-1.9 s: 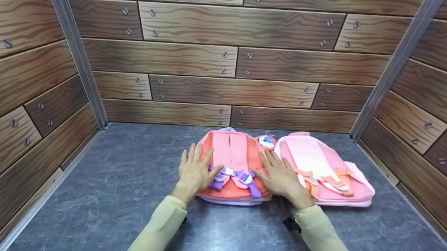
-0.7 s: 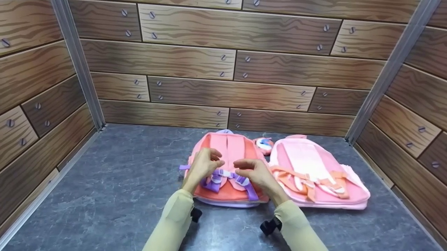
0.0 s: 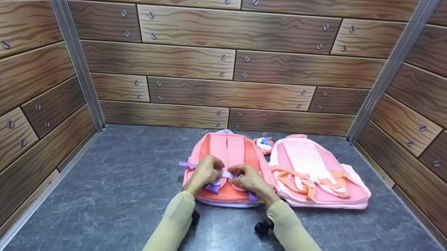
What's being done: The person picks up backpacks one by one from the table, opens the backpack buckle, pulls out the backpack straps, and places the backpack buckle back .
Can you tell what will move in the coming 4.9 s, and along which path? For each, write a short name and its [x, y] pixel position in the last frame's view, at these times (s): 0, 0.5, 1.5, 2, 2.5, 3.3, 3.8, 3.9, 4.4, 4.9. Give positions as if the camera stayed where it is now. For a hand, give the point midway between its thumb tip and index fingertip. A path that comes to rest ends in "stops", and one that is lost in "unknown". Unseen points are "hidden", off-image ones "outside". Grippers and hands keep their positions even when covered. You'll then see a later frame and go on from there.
right hand: [236, 178] [233, 178] [234, 177] [235, 177] [236, 177] [237, 175] [241, 173] [242, 174] [242, 167] [232, 170]

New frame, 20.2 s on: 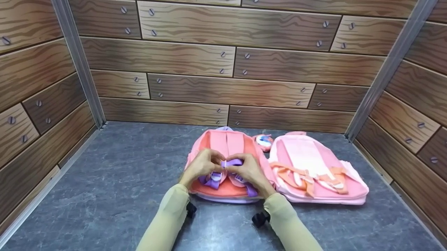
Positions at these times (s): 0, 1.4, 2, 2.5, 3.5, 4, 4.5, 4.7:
right hand: [232, 166] [250, 153] [262, 149] [243, 158] [232, 167] stops

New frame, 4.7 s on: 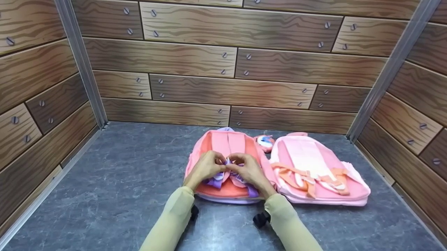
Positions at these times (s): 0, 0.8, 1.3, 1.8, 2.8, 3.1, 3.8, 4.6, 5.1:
right hand: [233, 165] [240, 159] [244, 156] [244, 156] [251, 154] [253, 154] [255, 156] [259, 161] [258, 165]

